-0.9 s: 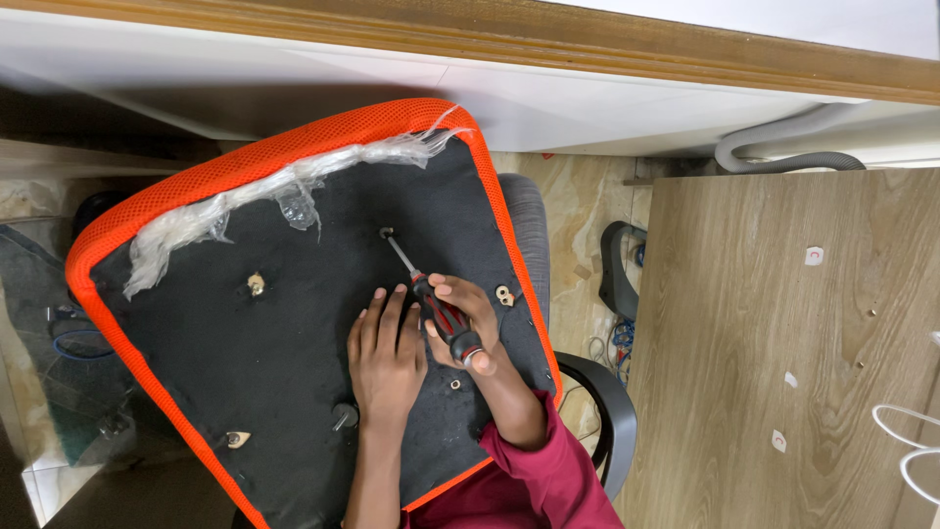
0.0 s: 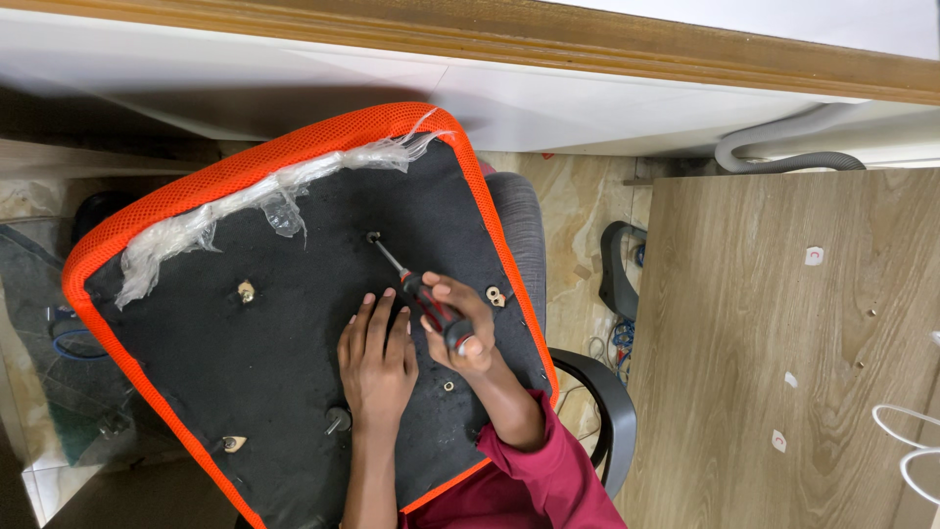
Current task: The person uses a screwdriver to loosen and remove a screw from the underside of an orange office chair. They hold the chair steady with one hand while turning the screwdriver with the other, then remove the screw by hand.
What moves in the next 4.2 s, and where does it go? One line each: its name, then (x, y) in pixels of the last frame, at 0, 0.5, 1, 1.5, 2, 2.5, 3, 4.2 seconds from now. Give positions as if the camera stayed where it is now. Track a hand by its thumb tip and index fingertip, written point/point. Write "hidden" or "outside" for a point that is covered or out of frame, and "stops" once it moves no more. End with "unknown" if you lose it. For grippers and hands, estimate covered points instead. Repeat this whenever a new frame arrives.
red and black screwdriver: (430, 306) (432, 300) (423, 310) (416, 305) (444, 293) (445, 292) (444, 290) (420, 283)
right hand: (419, 308)/(466, 337) (431, 314)/(486, 338) (413, 322)/(444, 309) (406, 335)/(440, 353) (450, 303)/(488, 332) (449, 304)/(494, 325) (444, 309)/(490, 347) (402, 299)/(451, 318)

